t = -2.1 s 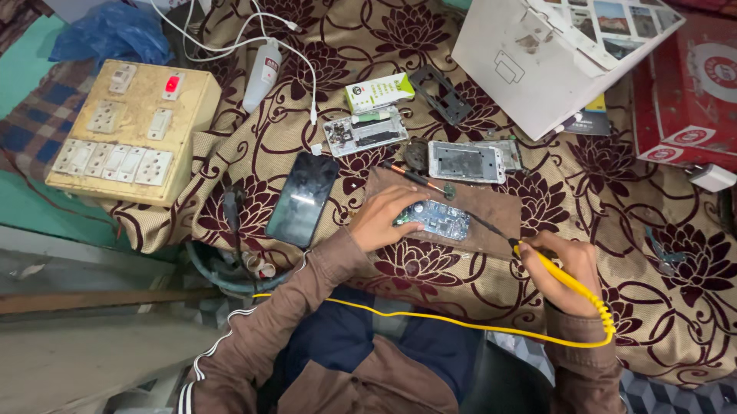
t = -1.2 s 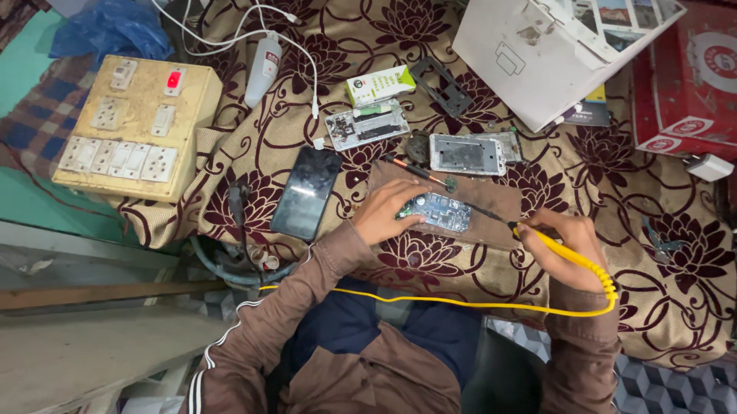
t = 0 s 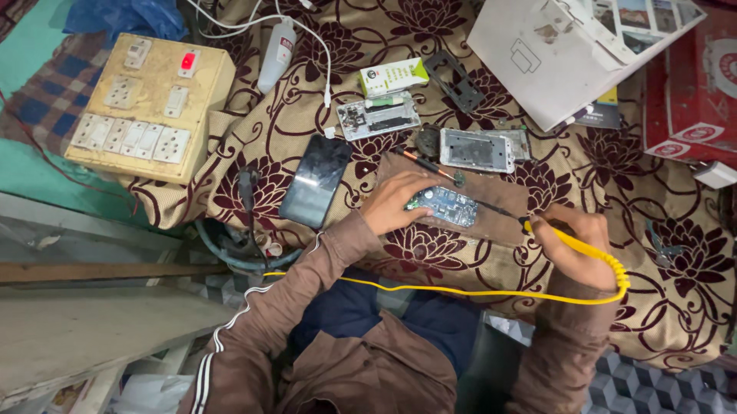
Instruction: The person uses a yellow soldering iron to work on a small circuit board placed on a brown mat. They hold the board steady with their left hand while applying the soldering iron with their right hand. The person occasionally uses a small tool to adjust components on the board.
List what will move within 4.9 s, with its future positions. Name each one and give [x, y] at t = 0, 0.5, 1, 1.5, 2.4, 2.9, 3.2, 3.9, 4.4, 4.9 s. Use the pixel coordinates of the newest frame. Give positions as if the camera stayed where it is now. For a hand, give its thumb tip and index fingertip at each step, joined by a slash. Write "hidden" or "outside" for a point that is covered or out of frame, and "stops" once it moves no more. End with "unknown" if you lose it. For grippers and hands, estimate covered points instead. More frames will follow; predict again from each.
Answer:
yellow soldering iron: [553, 232] [521, 266] [491, 279] [480, 283] [481, 286] [475, 287] [475, 286] [530, 246] [533, 217] [554, 260]
left hand: [432, 214]/[441, 178] [433, 215]/[441, 179] [433, 218]/[436, 186] [429, 220]/[433, 190] [432, 219]/[434, 191] [431, 218]/[433, 191] [431, 217]/[434, 190] [438, 220]/[437, 188] [435, 222]/[439, 185] [429, 229]/[434, 196]
right hand: [536, 221]/[538, 226] [515, 253]/[516, 248] [486, 266]/[492, 261] [479, 270]/[485, 265] [483, 271]/[488, 268] [477, 272]/[481, 270] [477, 273]/[478, 269] [519, 243]/[519, 237] [523, 223]/[526, 202] [547, 246]/[543, 245]

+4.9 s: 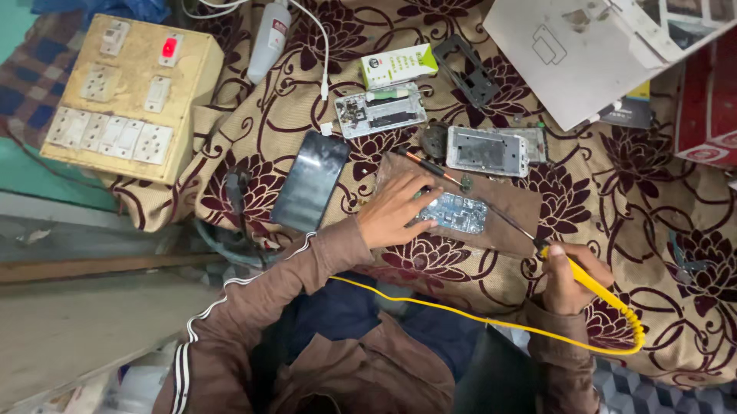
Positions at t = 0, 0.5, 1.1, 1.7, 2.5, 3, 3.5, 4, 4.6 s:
yellow soldering iron: [563, 262] [571, 272] [564, 277] [536, 288] [539, 283] [539, 283] [530, 280] stops
right hand: [557, 246]/[553, 245] [567, 254]/[563, 259] [553, 261]/[556, 269] [523, 266]/[527, 269] [530, 263]/[532, 269] [529, 264]/[531, 269] [522, 262]/[527, 268] [519, 261]/[522, 267] [517, 260]/[520, 263]

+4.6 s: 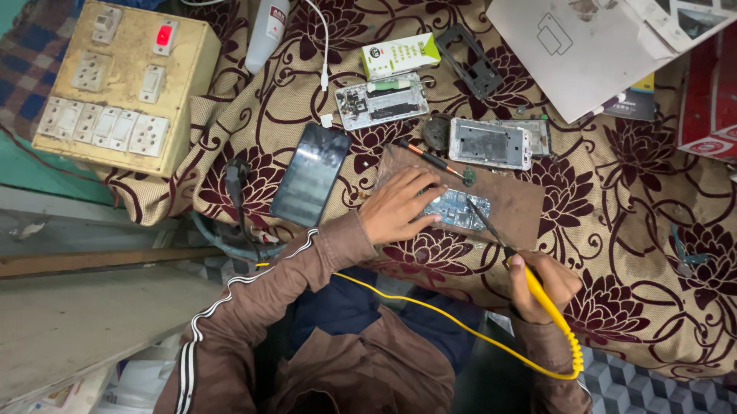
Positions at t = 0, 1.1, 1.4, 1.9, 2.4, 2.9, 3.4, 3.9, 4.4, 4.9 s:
yellow soldering iron: [525, 273] [527, 267] [530, 265] [526, 263] [532, 263] [530, 262] [524, 261] [534, 262] [538, 261] [523, 260]
right hand: [517, 253]/[520, 257] [519, 248]/[522, 251] [523, 247]/[525, 250] [518, 248]/[523, 247] [525, 247]/[526, 249] [523, 248]/[526, 248] [515, 247]/[518, 249] [526, 248]/[528, 249] [532, 247]/[535, 246] [514, 246]/[518, 245]

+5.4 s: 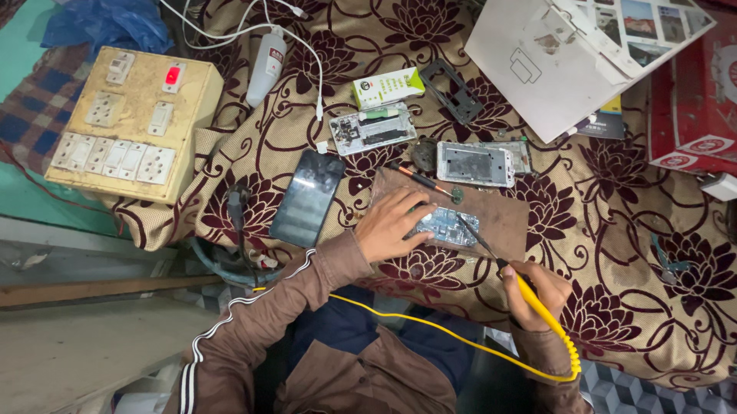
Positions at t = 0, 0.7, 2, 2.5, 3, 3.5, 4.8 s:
yellow soldering iron: [517, 279] [521, 283] [535, 282] [521, 281] [534, 276] [528, 278] [515, 281]
right hand: [508, 266]/[511, 267] [513, 269]/[514, 269] [527, 266]/[531, 267] [512, 268]/[515, 266] [527, 260]/[523, 265] [516, 269]/[519, 265] [504, 269]/[508, 267]

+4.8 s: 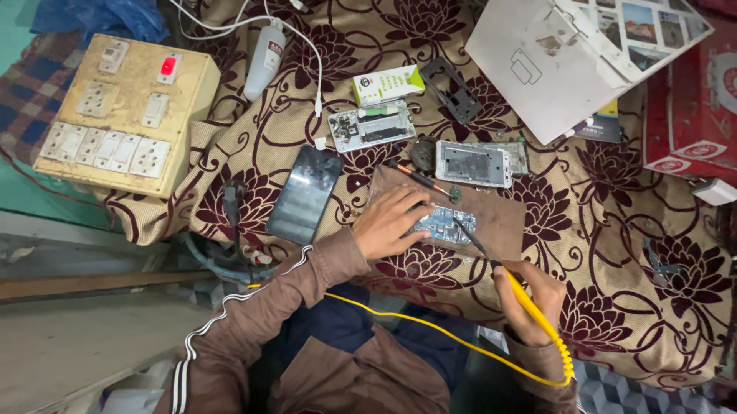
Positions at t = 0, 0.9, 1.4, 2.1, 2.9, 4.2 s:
right hand: [499, 269]/[502, 266] [513, 264]/[506, 267] [504, 265]/[500, 268] [498, 273]/[494, 270] [497, 273]/[495, 274] [491, 280]/[494, 271]

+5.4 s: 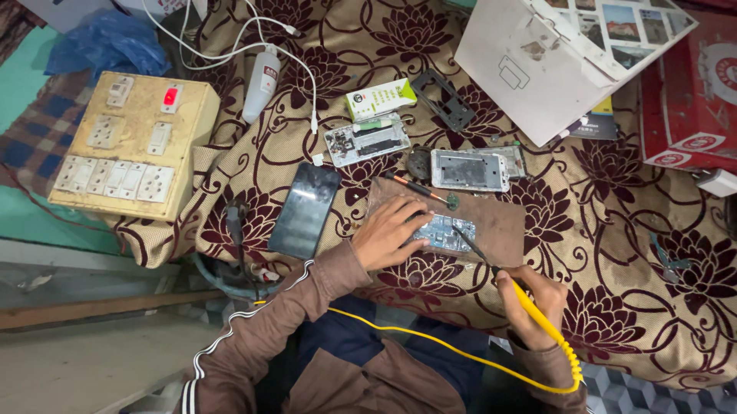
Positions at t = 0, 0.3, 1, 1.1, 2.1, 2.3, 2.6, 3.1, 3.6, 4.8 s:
right hand: [502, 275]/[504, 276] [501, 274]/[504, 275] [499, 273]/[503, 276] [500, 273]/[502, 276] [498, 274]/[502, 277] [497, 274]/[502, 278] [500, 273]/[501, 276] [504, 270]/[505, 276] [497, 276]/[500, 272] [513, 286]/[513, 266]

